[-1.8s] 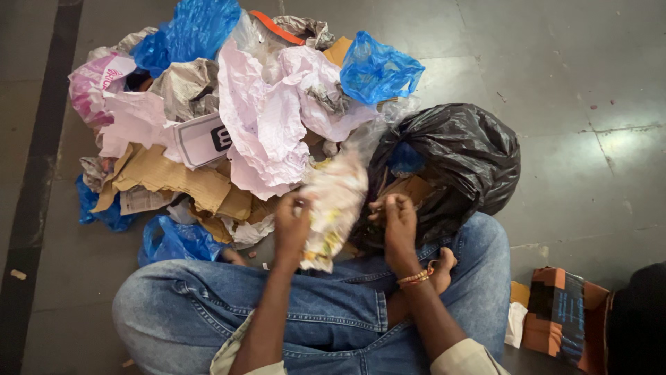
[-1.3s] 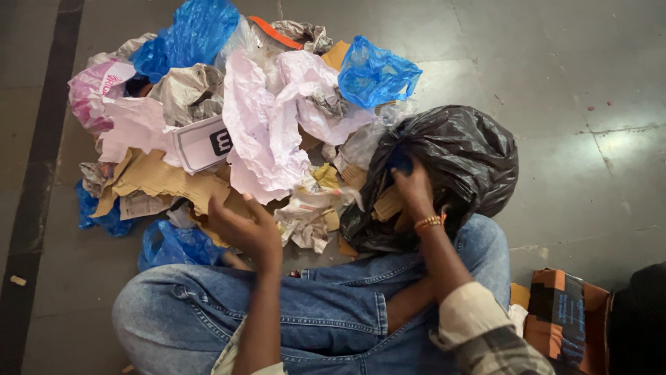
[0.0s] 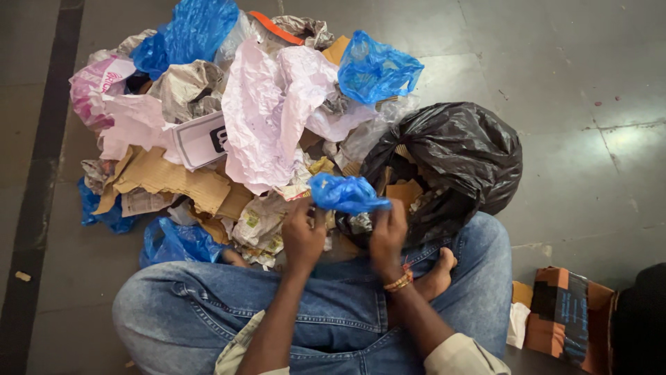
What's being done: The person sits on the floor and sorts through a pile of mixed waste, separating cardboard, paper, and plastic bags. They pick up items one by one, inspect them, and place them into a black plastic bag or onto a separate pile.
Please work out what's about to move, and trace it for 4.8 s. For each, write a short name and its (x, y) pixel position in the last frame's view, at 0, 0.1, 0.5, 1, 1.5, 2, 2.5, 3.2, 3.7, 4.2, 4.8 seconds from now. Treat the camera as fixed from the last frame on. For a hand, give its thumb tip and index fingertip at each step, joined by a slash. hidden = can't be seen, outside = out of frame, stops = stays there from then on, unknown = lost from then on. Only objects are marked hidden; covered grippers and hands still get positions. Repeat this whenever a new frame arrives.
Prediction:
blue plastic bag: (347, 194) (350, 196) (355, 178) (318, 206) (348, 208) (367, 204) (350, 217) (297, 188) (197, 138) (209, 157) (209, 157)
crumpled newspaper sheet: (360, 222) (360, 222) (360, 222) (360, 222) (360, 222) (360, 222) (360, 222) (360, 222) (360, 209) (356, 204) (335, 215)
left hand: (321, 205)/(317, 200) (314, 202)/(313, 196) (314, 198)/(306, 191) (319, 208)/(312, 200) (293, 208)/(291, 196) (359, 247)/(351, 230) (344, 225)/(335, 215) (244, 200)/(250, 194) (185, 176)/(120, 167) (337, 213)/(329, 194) (334, 217)/(328, 217)
right hand: (385, 205)/(377, 207) (391, 201)/(380, 205) (379, 205)/(375, 199) (345, 225)/(364, 203) (403, 196)/(403, 187) (376, 200)/(374, 193) (347, 226)/(349, 216) (386, 200)/(385, 177) (351, 220)/(364, 196) (346, 219)/(359, 191) (355, 217)/(353, 201)

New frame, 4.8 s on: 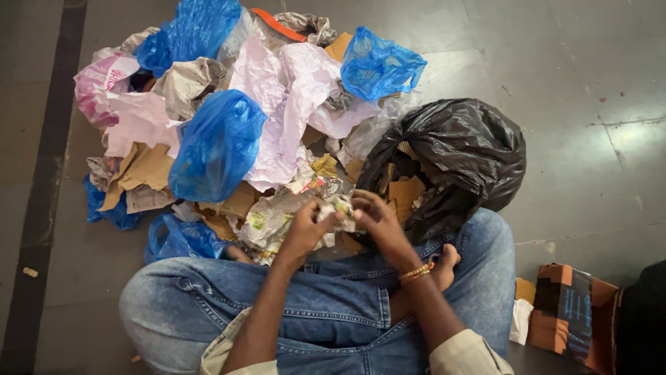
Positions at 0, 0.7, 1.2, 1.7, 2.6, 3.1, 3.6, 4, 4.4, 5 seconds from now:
crumpled newspaper sheet: (339, 213) (339, 210) (359, 225) (337, 228) (284, 172) (165, 114) (156, 134) stops
small folded tan cardboard piece: hidden hidden hidden hidden hidden hidden (389, 178) (392, 175) (342, 212) (328, 210)
left hand: (338, 215)/(332, 215) (307, 197)/(316, 196) (315, 193)/(308, 185) (327, 212)/(312, 188) (234, 182)/(246, 168) (181, 151)/(190, 152) (230, 166)/(227, 175) (312, 196)/(307, 192) (327, 209)/(317, 208) (329, 212)/(324, 207)
right hand: (359, 216)/(357, 200) (377, 193)/(373, 208) (381, 204)/(385, 188) (363, 210)/(363, 192) (400, 189)/(393, 185) (395, 190)/(392, 188) (384, 192)/(383, 179) (402, 188)/(403, 176) (354, 211)/(354, 212) (335, 235)/(338, 211)

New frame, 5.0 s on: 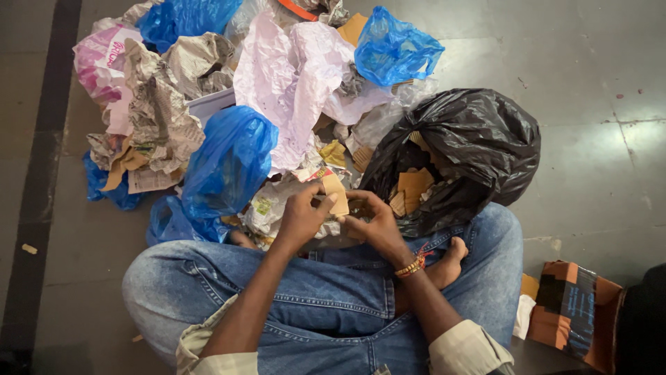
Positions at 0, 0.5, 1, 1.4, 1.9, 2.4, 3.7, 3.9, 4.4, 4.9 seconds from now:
small folded tan cardboard piece: (334, 195) (340, 198) (336, 178) (240, 140) (251, 164) stops
orange-brown cardboard piece: (415, 186) (415, 186) (415, 186) (417, 177) (412, 178) (402, 174) (331, 178) (319, 168) (241, 146) (267, 190)
corrugated cardboard piece: hidden hidden hidden hidden hidden hidden (390, 166) (390, 166) (396, 167) (403, 156)
left hand: (335, 197)/(331, 191) (346, 207)/(335, 202) (316, 177)/(300, 189) (238, 166)/(230, 165) (253, 165)/(243, 168) (286, 171)/(277, 166) (324, 178)/(320, 183) (309, 167)/(306, 176) (259, 160)/(214, 161) (336, 183)/(331, 171)
right hand: (342, 221)/(345, 197) (344, 220)/(350, 191) (366, 192)/(360, 188) (391, 195)/(406, 174) (396, 201)/(414, 181) (394, 197)/(415, 179) (374, 185)/(369, 181) (379, 183)/(378, 177) (369, 201)/(376, 178) (404, 175)/(409, 173)

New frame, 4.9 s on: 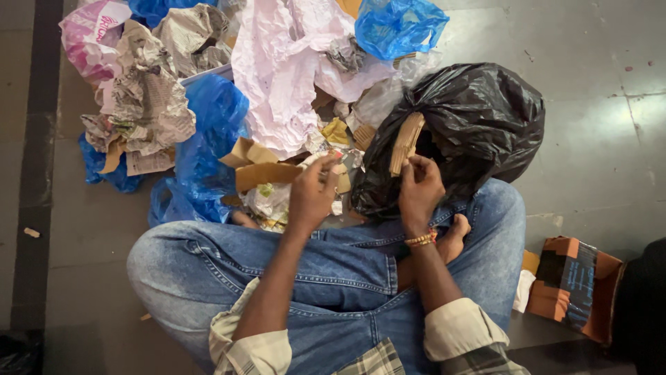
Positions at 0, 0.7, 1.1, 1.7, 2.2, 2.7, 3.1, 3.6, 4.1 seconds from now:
corrugated cardboard piece: (407, 143) (344, 153) (336, 156) (337, 159) (342, 155) (347, 177) (347, 175) (347, 170) (351, 176)
left hand: (338, 170)/(333, 158) (328, 159)/(332, 161) (343, 163)/(336, 152) (333, 166)/(331, 159) (329, 162)/(329, 154) (334, 171)/(343, 164) (328, 168)/(335, 157) (319, 164)/(327, 156) (325, 169)/(332, 163)
right hand: (408, 161)/(413, 160) (361, 179)/(363, 172) (349, 189)/(349, 182) (365, 176)/(362, 165) (374, 167)/(378, 166) (358, 177)/(371, 157) (369, 171)/(370, 161) (388, 163)/(377, 164) (388, 165)/(378, 166)

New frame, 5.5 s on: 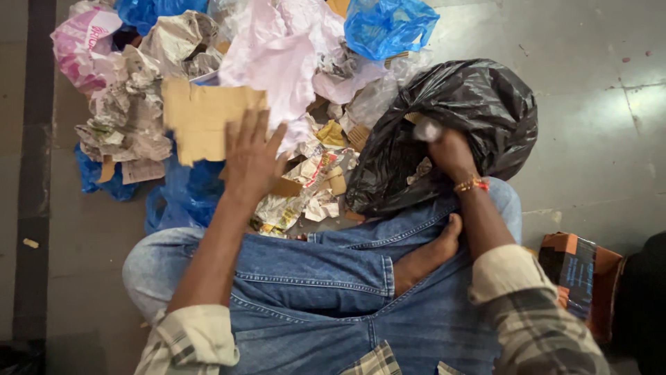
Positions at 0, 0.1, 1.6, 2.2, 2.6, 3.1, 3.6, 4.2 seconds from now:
corrugated cardboard piece: (211, 117) (214, 125) (190, 152) stops
translucent white plastic bag: (427, 129) (423, 132) (346, 184) (334, 191) (333, 190) (314, 190) (337, 188) (328, 164)
large crumpled pale pink paper: (271, 65) (246, 82) (196, 91) stops
left hand: (278, 157)/(278, 124) (276, 154)/(265, 120) (275, 171)/(285, 175) (313, 175)/(313, 189) (280, 165)/(288, 162) (295, 165)/(278, 149) (266, 159)/(267, 165) (328, 182)/(319, 171)
right hand: (427, 142)/(432, 132) (426, 144)/(434, 129) (371, 168)/(352, 180) (365, 173)/(353, 180) (385, 160)/(380, 170) (329, 213)/(341, 180) (394, 167)/(388, 168) (337, 198)/(347, 173)

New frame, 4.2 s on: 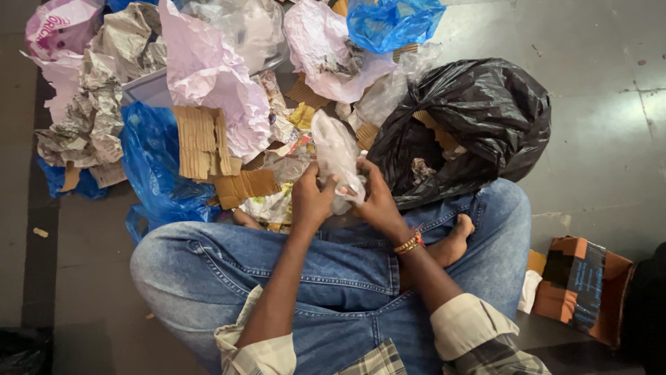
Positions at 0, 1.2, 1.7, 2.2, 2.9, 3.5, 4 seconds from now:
translucent white plastic bag: (337, 158) (336, 161) (351, 156) (303, 102) (267, 83) (295, 82) (295, 82)
small crumpled paper scrap: (421, 170) (421, 170) hidden hidden (408, 155) (364, 188) (368, 180)
large crumpled pale pink paper: (215, 81) (215, 81) (215, 81) (215, 81) (203, 67) (209, 86) (209, 86)
left hand: (337, 176)/(328, 165) (328, 177)/(315, 161) (290, 165)/(290, 154) (214, 109)/(237, 96) (248, 135)/(255, 116) (365, 196)/(356, 177) (356, 195)/(356, 173)
right hand: (346, 193)/(357, 168) (348, 194)/(343, 187) (410, 156)/(402, 156) (412, 143)/(405, 141) (413, 157)/(414, 142) (359, 193)/(363, 182) (381, 168)/(376, 169)

